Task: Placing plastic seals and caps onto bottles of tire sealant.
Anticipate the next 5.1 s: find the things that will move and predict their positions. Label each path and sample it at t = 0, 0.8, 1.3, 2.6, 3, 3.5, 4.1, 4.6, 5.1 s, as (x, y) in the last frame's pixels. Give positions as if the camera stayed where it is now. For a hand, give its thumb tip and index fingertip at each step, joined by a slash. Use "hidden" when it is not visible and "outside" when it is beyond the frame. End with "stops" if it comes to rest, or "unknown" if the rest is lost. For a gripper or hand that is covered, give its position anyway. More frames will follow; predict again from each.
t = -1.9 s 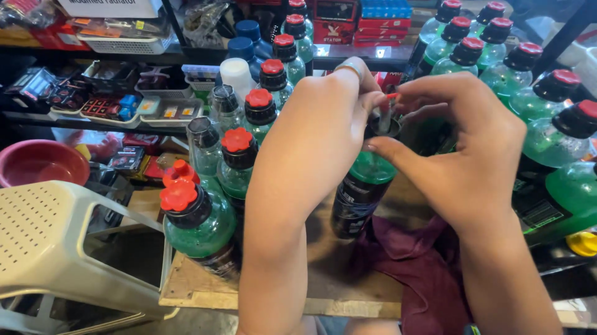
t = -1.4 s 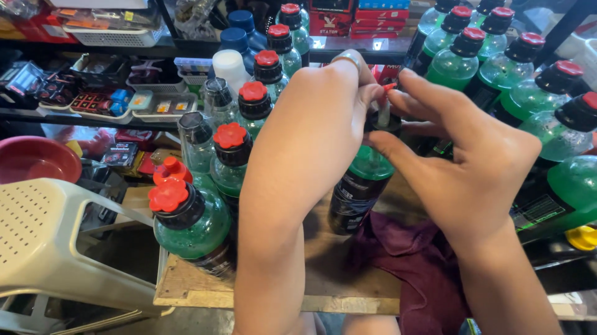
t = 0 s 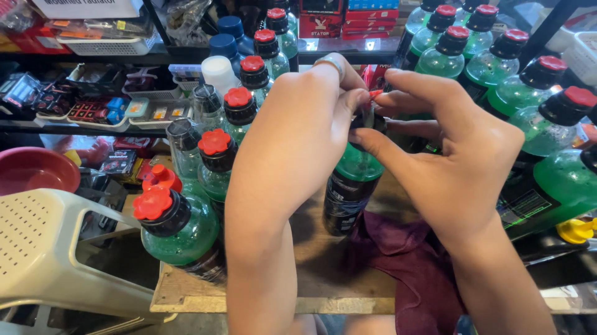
left hand: (359, 92)/(361, 102) (360, 91)/(365, 100) (363, 92)/(373, 62) (364, 90)/(384, 88) (359, 88)/(379, 88) (361, 91)/(378, 95) (362, 88)/(359, 91) (361, 89)/(361, 89) (366, 90)/(362, 84)
right hand: (352, 131)/(394, 77) (361, 124)/(392, 78) (359, 124)/(392, 81) (388, 107)/(415, 76) (381, 93)/(401, 71) (377, 99)/(394, 66) (385, 88)/(398, 70) (382, 93)/(439, 88) (386, 91)/(429, 97)

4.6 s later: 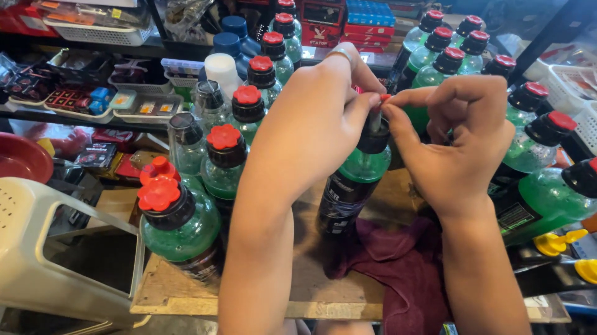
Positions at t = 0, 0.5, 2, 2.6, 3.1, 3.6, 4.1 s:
red flower-shaped cap with clear tube: (383, 99) (387, 99) (394, 104) (395, 101) (413, 102) (429, 103) (400, 75)
green tire sealant bottle with black label: (353, 183) (357, 179) (357, 182) (361, 177) (372, 172) (376, 172) (362, 160)
left hand: (371, 97)/(371, 97) (376, 99)/(373, 93) (384, 101)/(384, 109) (379, 100)/(401, 104) (414, 106)/(426, 82) (415, 96)/(403, 67) (405, 78)/(378, 39)
right hand: (389, 103)/(442, 103) (393, 102)/(433, 110) (405, 112)/(408, 116) (416, 114)/(421, 114) (439, 104)/(420, 89) (443, 102)/(452, 81) (429, 107)/(420, 69)

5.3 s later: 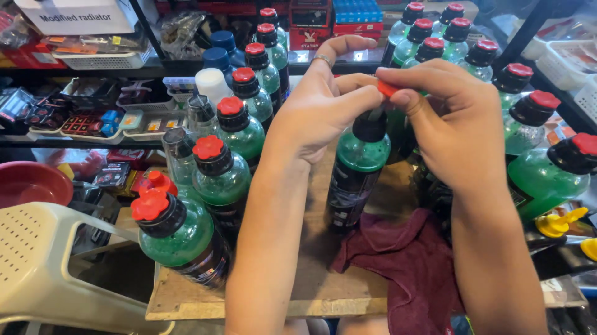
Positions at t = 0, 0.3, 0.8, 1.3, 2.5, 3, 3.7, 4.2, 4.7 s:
red flower-shaped cap with clear tube: (387, 88) (386, 89) (386, 89) (386, 87) (398, 106) (400, 96) (396, 96) (386, 99) (389, 92)
left hand: (379, 97)/(370, 47) (378, 96)/(365, 38) (381, 101)/(371, 41) (385, 100)/(372, 34) (384, 111)/(388, 31) (384, 110)/(378, 34) (386, 102)/(381, 48) (381, 114)/(394, 53) (383, 89)/(395, 94)
right hand: (391, 86)/(380, 74) (393, 85)/(382, 68) (391, 85)/(383, 70) (390, 82)/(385, 70) (393, 110)/(390, 92) (408, 95)/(389, 83) (402, 92)/(393, 87) (408, 105)/(385, 93) (395, 93)/(409, 87)

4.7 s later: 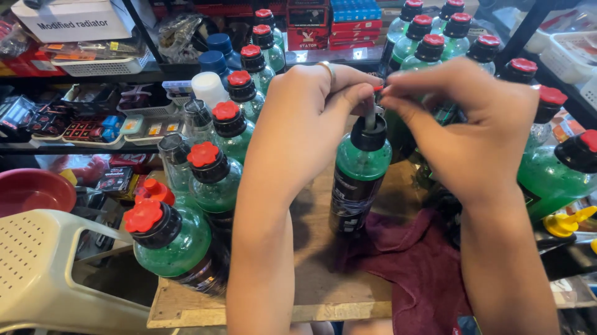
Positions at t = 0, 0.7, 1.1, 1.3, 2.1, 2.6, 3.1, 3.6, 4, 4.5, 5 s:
red flower-shaped cap with clear tube: (377, 90) (382, 91) (399, 92) (403, 94) (390, 89) (384, 90) stops
left hand: (370, 87)/(384, 92) (386, 81)/(382, 87) (401, 83)/(380, 72) (405, 83)/(376, 66) (401, 82)/(377, 65) (389, 80)/(363, 58) (391, 84)/(361, 61) (372, 78)/(363, 53) (385, 87)/(389, 46) (380, 83)/(359, 39) (378, 83)/(363, 36)
right hand: (384, 91)/(397, 85) (383, 88)/(426, 30) (408, 98)/(427, 51) (416, 90)/(434, 62) (400, 92)/(404, 71) (395, 86)/(432, 39) (398, 85)/(451, 71) (402, 86)/(420, 74) (388, 93)/(408, 84) (391, 90)/(413, 55) (389, 91)/(442, 76)

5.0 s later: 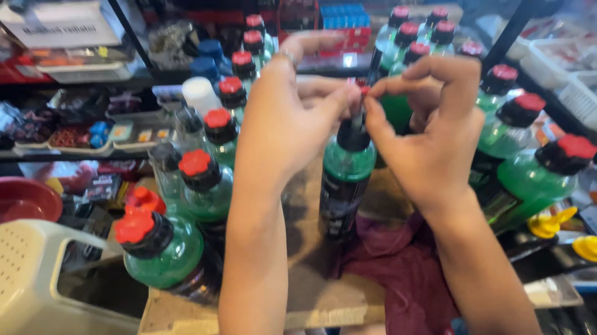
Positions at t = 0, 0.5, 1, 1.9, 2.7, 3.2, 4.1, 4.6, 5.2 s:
red flower-shaped cap with clear tube: (363, 91) (366, 91) (368, 92) (361, 93) (359, 99) (366, 99) (360, 100) (370, 101) (370, 105)
left hand: (357, 88)/(343, 43) (351, 91)/(361, 54) (366, 92)/(377, 88) (352, 95)/(364, 74) (357, 106)/(367, 87) (356, 104)/(373, 90) (359, 107)/(364, 94) (360, 110)/(351, 92) (387, 114)/(384, 82)
right hand: (369, 96)/(417, 81) (372, 93)/(430, 73) (373, 100)/(419, 73) (368, 94)/(395, 84) (369, 96)/(408, 90) (378, 93)/(414, 99) (367, 97)/(407, 84) (385, 101)/(437, 88) (394, 106)/(441, 106)

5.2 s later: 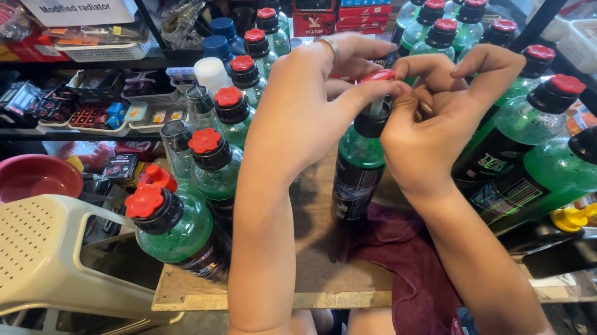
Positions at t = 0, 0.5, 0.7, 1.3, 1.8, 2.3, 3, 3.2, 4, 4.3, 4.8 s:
red flower-shaped cap with clear tube: (378, 77) (383, 78) (374, 65) (368, 70) (372, 72) (367, 76) (360, 74) (358, 75) (366, 77) (362, 77) (370, 74)
green tire sealant bottle with black label: (359, 169) (359, 169) (359, 169) (341, 168) (348, 170) stops
left hand: (397, 86)/(394, 51) (389, 70)/(396, 62) (371, 58)/(379, 59) (358, 75)/(374, 61) (362, 72)/(374, 65) (361, 78)/(375, 80) (348, 76)/(365, 68) (350, 77)/(368, 74) (363, 82)/(371, 70) (346, 93)/(370, 71) (355, 74)/(370, 71)
right hand: (406, 80)/(457, 77) (395, 76)/(453, 85) (396, 112)/(430, 107) (413, 103)/(427, 73) (369, 81)/(375, 79) (371, 71)/(382, 81) (369, 76)/(381, 58) (365, 74)/(379, 63) (373, 81)/(386, 68) (373, 78)/(379, 76) (373, 80)/(419, 45)

